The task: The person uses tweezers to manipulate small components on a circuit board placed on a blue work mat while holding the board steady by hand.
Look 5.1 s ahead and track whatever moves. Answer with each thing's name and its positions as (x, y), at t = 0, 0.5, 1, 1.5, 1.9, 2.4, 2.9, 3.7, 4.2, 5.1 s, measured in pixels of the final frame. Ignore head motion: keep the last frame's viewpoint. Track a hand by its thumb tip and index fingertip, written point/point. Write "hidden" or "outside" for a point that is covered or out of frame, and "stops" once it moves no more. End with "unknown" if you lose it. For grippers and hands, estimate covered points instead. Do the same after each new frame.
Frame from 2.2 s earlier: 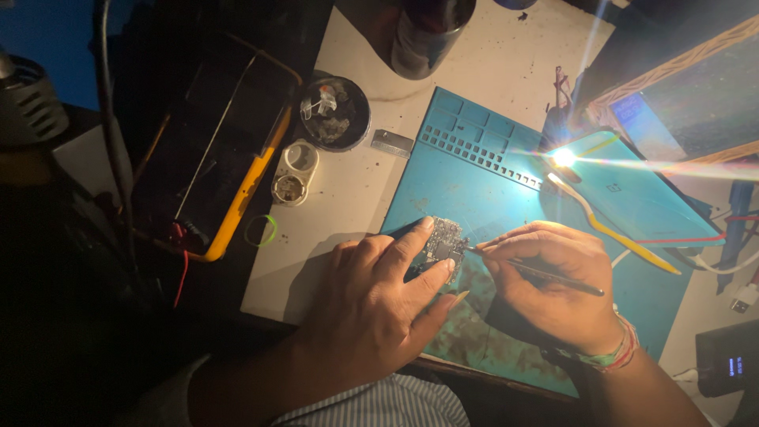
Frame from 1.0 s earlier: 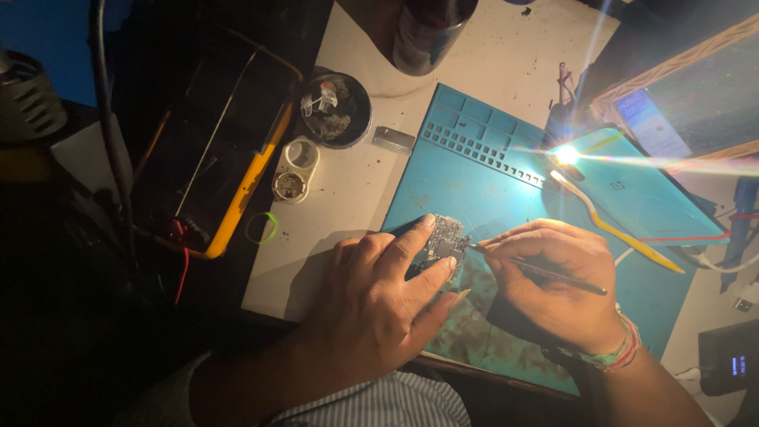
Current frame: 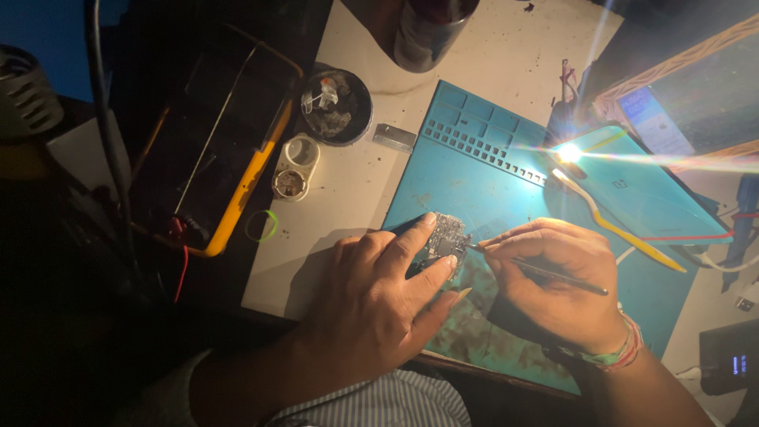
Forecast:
metal tweezers: (536, 269) (536, 268) (537, 270) (535, 268) (536, 267) (539, 266) (539, 268) (564, 282) (569, 244) (553, 258)
left hand: (451, 305)/(449, 262) (452, 307)/(448, 263) (451, 307)/(449, 263) (452, 307)/(448, 263) (452, 307)/(449, 261) (451, 307)/(449, 261) (451, 309)/(448, 264) (432, 274)/(414, 266) (464, 213)/(451, 194) (447, 237)/(443, 222)
right hand: (496, 263)/(496, 251) (497, 260)/(497, 248) (496, 261)/(498, 250) (494, 262)/(494, 250) (494, 259)/(497, 247) (499, 258)/(499, 246) (499, 260)/(500, 248) (519, 278)/(521, 261) (557, 222)/(530, 224) (510, 248)/(513, 224)

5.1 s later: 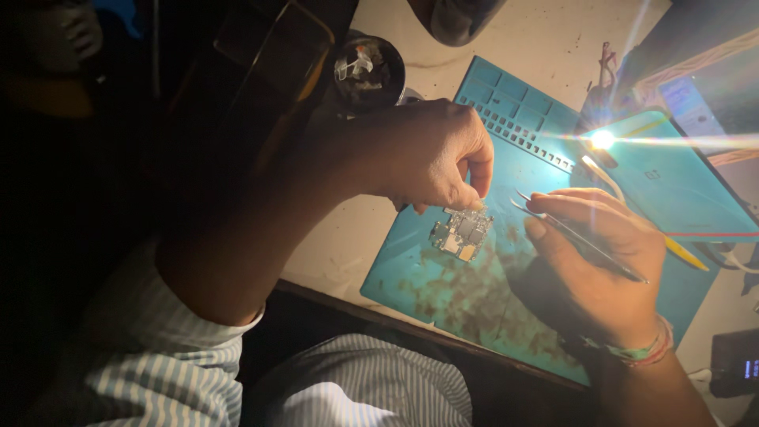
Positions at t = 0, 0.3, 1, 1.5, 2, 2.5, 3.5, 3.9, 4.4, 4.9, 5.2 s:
metal tweezers: (580, 240) (572, 239) (570, 246) (570, 246) stops
right hand: (535, 227)/(541, 202) (527, 232)/(526, 219) (522, 241)/(520, 232) stops

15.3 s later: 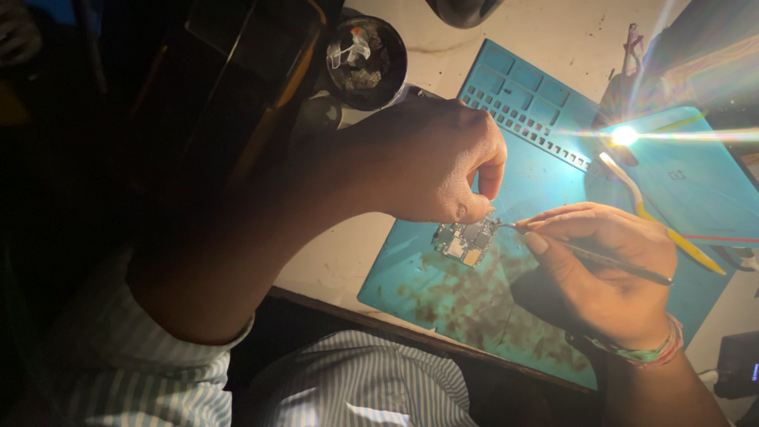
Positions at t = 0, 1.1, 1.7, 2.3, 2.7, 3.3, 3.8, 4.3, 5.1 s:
right hand: (535, 239)/(538, 233) (537, 241)/(540, 234) (529, 244)/(530, 235) (525, 246)/(527, 235) stops

